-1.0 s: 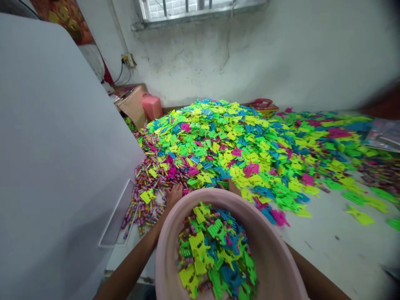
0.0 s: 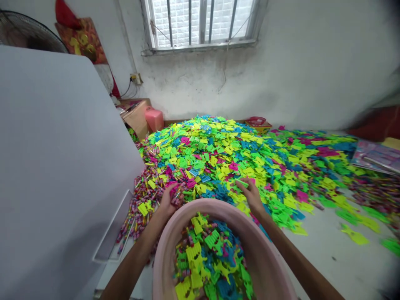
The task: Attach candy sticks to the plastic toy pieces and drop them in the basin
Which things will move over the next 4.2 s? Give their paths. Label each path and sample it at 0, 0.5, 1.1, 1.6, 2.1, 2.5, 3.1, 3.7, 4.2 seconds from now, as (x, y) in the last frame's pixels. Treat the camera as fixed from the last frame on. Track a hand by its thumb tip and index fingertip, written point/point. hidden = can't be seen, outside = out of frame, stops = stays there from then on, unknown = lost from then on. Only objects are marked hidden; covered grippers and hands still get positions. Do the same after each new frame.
green plastic toy piece: (241, 183) (210, 183) (211, 194) (212, 198) (213, 206) (213, 210) (216, 212) (215, 221) (213, 222)
magenta plastic toy piece: (173, 190) (176, 179) (172, 189) (185, 199) (190, 204) (194, 210) (191, 216) (196, 228) (193, 223)
wrapped candy stick: hidden hidden (191, 194) (199, 196) (200, 202) (202, 206) (204, 213) hidden hidden
left hand: (181, 183)/(183, 183) (191, 182)/(189, 185) (193, 190)/(192, 194) (200, 199)/(197, 199) (201, 205)/(193, 209) (200, 212)/(197, 213) (200, 215)/(198, 216) (193, 229)/(202, 220) (196, 223)/(199, 222)
right hand: (234, 179)/(235, 180) (211, 184)/(210, 181) (208, 195)/(206, 192) (211, 204)/(210, 203) (213, 215)/(204, 203) (216, 218)/(206, 207) (215, 219)/(209, 209) (219, 229)/(211, 221) (216, 229)/(208, 222)

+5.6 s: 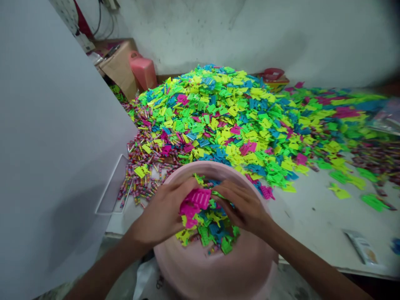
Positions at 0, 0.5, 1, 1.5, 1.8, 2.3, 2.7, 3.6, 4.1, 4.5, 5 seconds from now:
green plastic toy piece: (219, 195) (219, 191) (225, 192) (213, 181) (206, 180) (218, 177) (224, 178) (227, 190) (223, 188) (228, 186) hidden
magenta plastic toy piece: (195, 204) (192, 194) (193, 202) (160, 157) (166, 155) (187, 174) (193, 182) (203, 197) (207, 200) (208, 195) (188, 180)
left hand: (193, 209)/(201, 200) (194, 197)/(202, 191) (198, 200)/(204, 194) (168, 157)/(164, 158) (174, 155)/(173, 153) (202, 175)/(203, 172) (204, 179)/(209, 172) (202, 197)/(216, 182) (201, 201)/(217, 186) (204, 194)/(213, 187) (193, 167)/(198, 166)
right hand: (217, 199)/(209, 193) (217, 195)/(212, 188) (217, 194)/(216, 187) (208, 175)/(207, 174) (205, 176)/(204, 174) (209, 174)/(203, 168) (208, 172)/(209, 168) (223, 167)/(229, 181) (221, 166)/(226, 178) (224, 167)/(219, 174) (210, 177)/(206, 174)

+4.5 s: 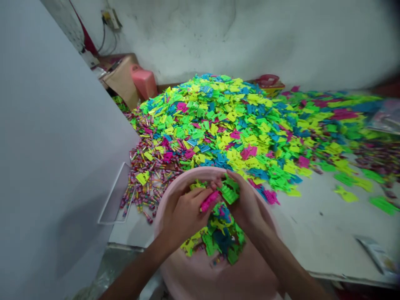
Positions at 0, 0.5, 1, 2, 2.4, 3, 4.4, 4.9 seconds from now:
magenta plastic toy piece: (210, 201) (189, 187) (183, 206) (216, 184) (219, 187) (221, 190) (223, 196) (205, 217)
wrapped candy stick: hidden hidden hidden (194, 185) (196, 184) (201, 188) (204, 194) (201, 210)
left hand: (206, 201)/(215, 193) (194, 173)/(199, 172) (167, 172)/(166, 170) (201, 185)/(202, 178) (204, 186)/(206, 180) (207, 190)/(208, 184) (207, 196)/(211, 190) (167, 170)/(169, 172)
right hand: (225, 173)/(221, 180) (212, 182)/(208, 180) (187, 206)/(186, 197) (214, 186)/(206, 178) (225, 181)/(209, 177) (219, 194)/(213, 187) (222, 198)/(215, 190) (225, 181)/(219, 179)

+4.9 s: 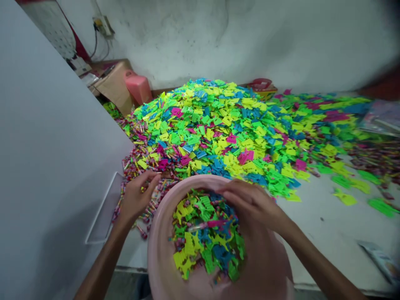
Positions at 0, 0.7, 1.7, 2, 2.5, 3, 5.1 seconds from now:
yellow plastic toy piece: hidden hidden (213, 174) (211, 179) (208, 178) (211, 184) hidden
wrapped candy stick: hidden hidden (161, 174) (161, 178) (158, 184) (191, 182) hidden
right hand: (223, 193)/(216, 191) (197, 162)/(197, 159) (208, 172)/(218, 172) (209, 173)/(211, 169) (214, 166)/(200, 176) (211, 185)/(208, 181) (235, 178)/(237, 175)

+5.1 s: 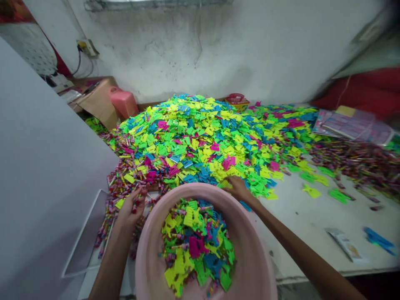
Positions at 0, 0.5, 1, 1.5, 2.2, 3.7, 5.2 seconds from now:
yellow plastic toy piece: (226, 184) (225, 178) (207, 205) (208, 211) (213, 211) (214, 212) (187, 225)
wrapped candy stick: hidden (149, 195) (184, 205) (187, 212) (193, 209) (197, 211) hidden
right hand: (221, 184)/(223, 181) (224, 171)/(223, 171) (203, 204)/(207, 204) (208, 215)/(200, 207) (207, 213)/(205, 206) (209, 193)/(207, 204) (185, 172)/(187, 170)

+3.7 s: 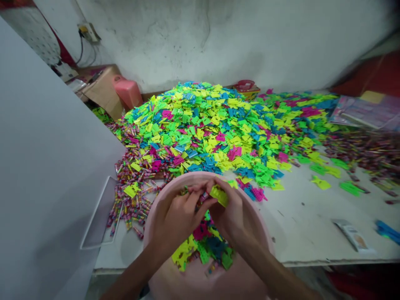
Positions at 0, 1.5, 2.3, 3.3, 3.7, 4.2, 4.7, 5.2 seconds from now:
yellow plastic toy piece: (219, 196) (189, 208) stops
blue plastic toy piece: hidden (193, 168) (195, 184) (200, 190) (202, 194) (204, 202) (204, 194) (204, 194)
magenta plastic toy piece: (258, 193) (258, 193) (258, 193) (258, 193) (258, 193) (258, 193) (254, 191) (235, 154)
wrapped candy stick: hidden (161, 186) (178, 180) (189, 189) (191, 190) (186, 200) (188, 198) hidden
left hand: (210, 201)/(205, 192) (169, 181)/(166, 182) (175, 179)/(177, 177) (182, 198)/(191, 188) (186, 200)/(195, 195) (187, 198)/(187, 187) (152, 193)/(156, 186) (153, 187)/(153, 188)
right hand: (214, 179)/(212, 189) (189, 161)/(191, 159) (192, 176)/(190, 171) (198, 193)/(191, 186) (203, 197)/(194, 188) (204, 197)/(201, 198) (248, 197)/(249, 187) (229, 153)/(231, 155)

